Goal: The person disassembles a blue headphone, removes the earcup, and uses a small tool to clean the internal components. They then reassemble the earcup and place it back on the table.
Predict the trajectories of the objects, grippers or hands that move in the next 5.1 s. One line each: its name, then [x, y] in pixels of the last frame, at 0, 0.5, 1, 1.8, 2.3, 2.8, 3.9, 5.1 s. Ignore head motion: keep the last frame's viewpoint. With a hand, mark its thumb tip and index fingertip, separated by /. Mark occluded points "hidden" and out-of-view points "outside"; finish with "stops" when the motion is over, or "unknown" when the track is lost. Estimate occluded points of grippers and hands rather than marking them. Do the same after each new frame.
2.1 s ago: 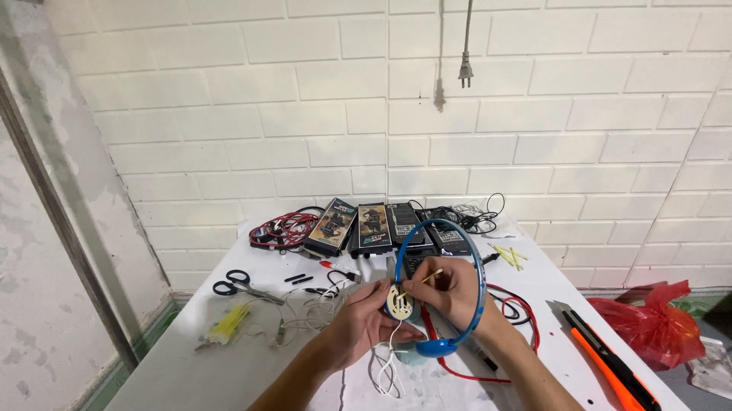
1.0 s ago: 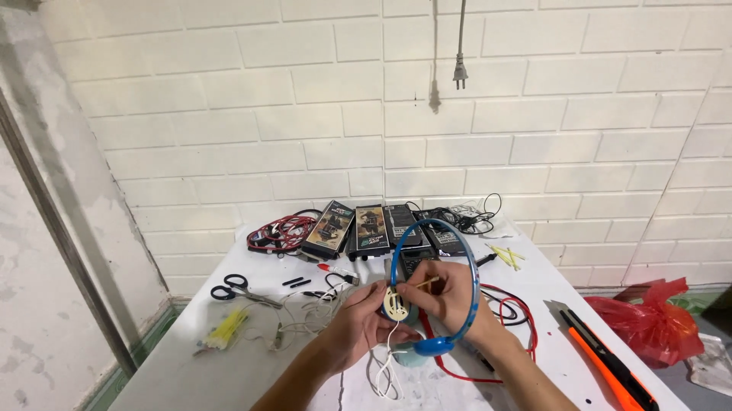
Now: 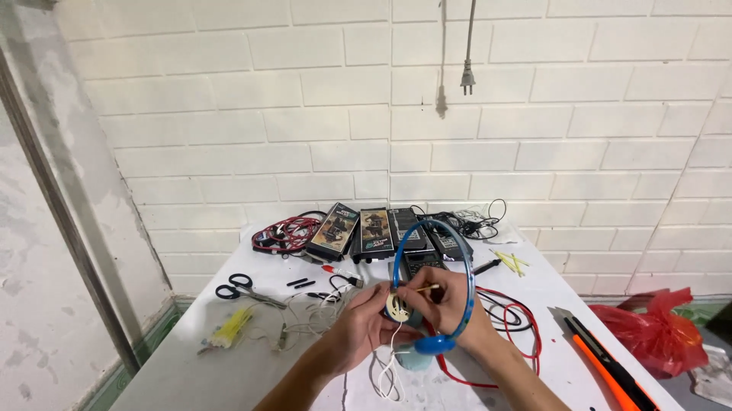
blue headphones: [430, 290] [429, 290] [432, 292] [437, 298] [426, 299] [399, 257] [344, 284] [379, 298]
yellow cotton swab: [423, 289] [431, 282] [432, 281] [425, 299] hidden hidden [425, 286] [404, 283]
left hand: [391, 286]/[410, 293] [388, 286]/[407, 292] [391, 288]/[408, 290] [393, 286]/[412, 294] [388, 287]/[415, 291] [350, 267]/[371, 261] [368, 270]/[376, 281] [395, 303]/[401, 282]
right hand: [398, 292]/[405, 299] [414, 279]/[429, 297] [413, 281]/[426, 297] [401, 308]/[416, 318] [431, 267]/[434, 276] [437, 293]/[456, 310] [430, 299]/[429, 293] [412, 290]/[408, 286]

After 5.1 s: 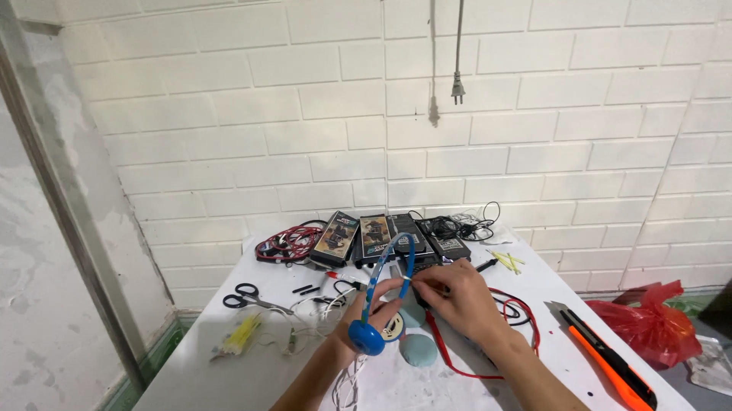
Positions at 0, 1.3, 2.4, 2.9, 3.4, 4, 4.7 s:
blue headphones: [384, 297] [354, 286] [366, 287] [366, 285] [371, 286] [372, 294] [355, 320]
yellow cotton swab: [408, 280] [413, 264] [406, 283] [405, 283] [411, 266] [425, 300] hidden
left hand: [400, 300]/[405, 281] [377, 279]/[387, 266] [378, 291]/[385, 263] [376, 290]/[380, 260] [382, 296]/[385, 269] [369, 285]/[365, 266] [368, 275]/[387, 293]
right hand: [416, 286]/[412, 283] [425, 276]/[410, 269] [414, 281]/[415, 274] [411, 283]/[412, 276] [422, 265]/[425, 260] [427, 308]/[425, 299] [455, 302]/[451, 295]

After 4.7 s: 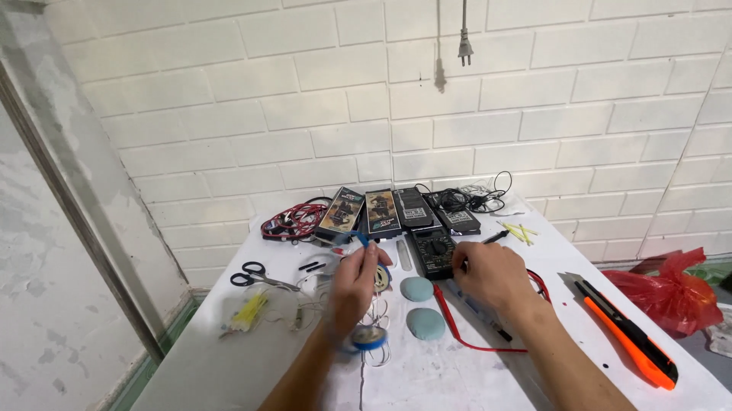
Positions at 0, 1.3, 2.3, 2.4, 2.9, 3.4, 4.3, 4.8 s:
blue headphones: [358, 295] [270, 303] stops
light blue foam earcup cover: [416, 289] [422, 254] [420, 259] stops
left hand: [371, 249]/[390, 267] [214, 263]/[234, 244] [401, 261]/[407, 252] [403, 265]/[409, 254] [407, 272]/[409, 247] [411, 270]/[409, 252] [409, 267]/[412, 249] [416, 268]/[415, 248]
right hand: [461, 274]/[457, 268] [418, 270]/[428, 244] [414, 279]/[424, 238] [411, 285]/[419, 240] [406, 284]/[416, 247] [418, 256]/[414, 252] [430, 247]/[421, 246] [425, 251]/[422, 250]

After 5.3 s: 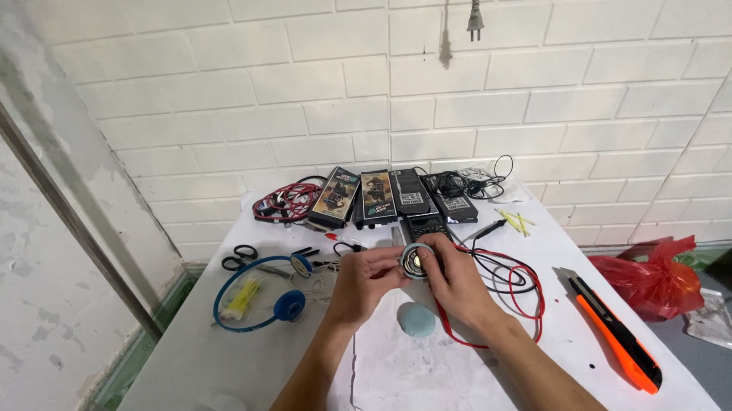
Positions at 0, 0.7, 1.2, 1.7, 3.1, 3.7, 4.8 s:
light blue foam earcup cover: [416, 261] [412, 260] [409, 262] [406, 257] [406, 260] [412, 240] [367, 236]
left hand: [405, 271]/[409, 249] [404, 267]/[406, 246] [396, 250]/[410, 254] [391, 252]/[397, 247] [400, 256]/[402, 245] [406, 254]/[401, 236] [355, 238]/[355, 228]
right hand: [423, 250]/[415, 244] [419, 247]/[409, 252] [417, 252]/[410, 252] [398, 255]/[397, 253] [414, 243]/[413, 283] [423, 232]/[419, 266] [415, 263]/[407, 246]

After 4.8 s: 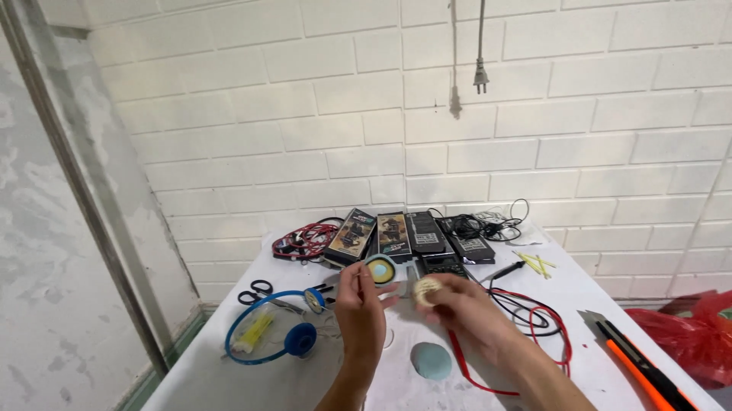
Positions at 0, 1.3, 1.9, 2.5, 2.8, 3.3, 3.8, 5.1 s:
light blue foam earcup cover: [379, 269] [418, 298] [423, 309] [415, 301] [389, 283] [426, 246] [410, 254] [443, 270]
round cream speaker driver: [428, 292] [423, 322] stops
left hand: [366, 271]/[367, 262] [420, 296]/[416, 274] [416, 303]/[418, 288] [408, 296]/[408, 285] [384, 277]/[381, 264] [425, 240]/[436, 232] [418, 262]/[422, 235] [437, 277]/[441, 251]
right hand: [426, 299]/[419, 281] [426, 292]/[426, 282] [432, 303]/[432, 304] [460, 266]/[454, 270] [458, 325]/[479, 335] [481, 316]/[512, 326] [484, 251]/[483, 252] [489, 250]/[485, 244]

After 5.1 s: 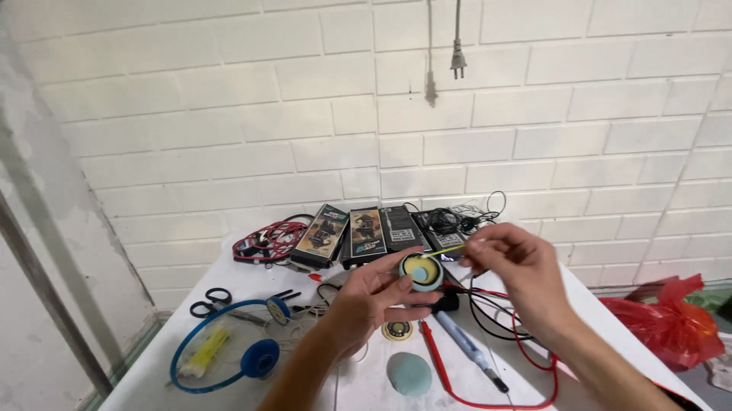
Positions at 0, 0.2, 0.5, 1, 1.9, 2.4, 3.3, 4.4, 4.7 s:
yellow cotton swab: [447, 250] [445, 263] [447, 271] [445, 268] [447, 270] [443, 277] [442, 286] [449, 272] [438, 274]
light blue foam earcup cover: [421, 272] [425, 282] [419, 273] [423, 271] [426, 274] [427, 286] [425, 273] [429, 280] [427, 287]
left hand: [415, 280]/[419, 250] [413, 278]/[431, 263] [402, 268]/[411, 271] [414, 276]/[420, 246] [410, 272]/[419, 246] [412, 274]/[428, 257] [412, 279]/[428, 262] [412, 284]/[429, 269] [422, 292]/[418, 271]
right hand: [471, 248]/[466, 241] [453, 266]/[458, 256] [448, 276]/[446, 274] [443, 275]/[452, 276] [440, 275]/[437, 264] [439, 283]/[433, 277] [433, 288]/[426, 280] [444, 273]/[436, 266] [442, 278]/[434, 273]

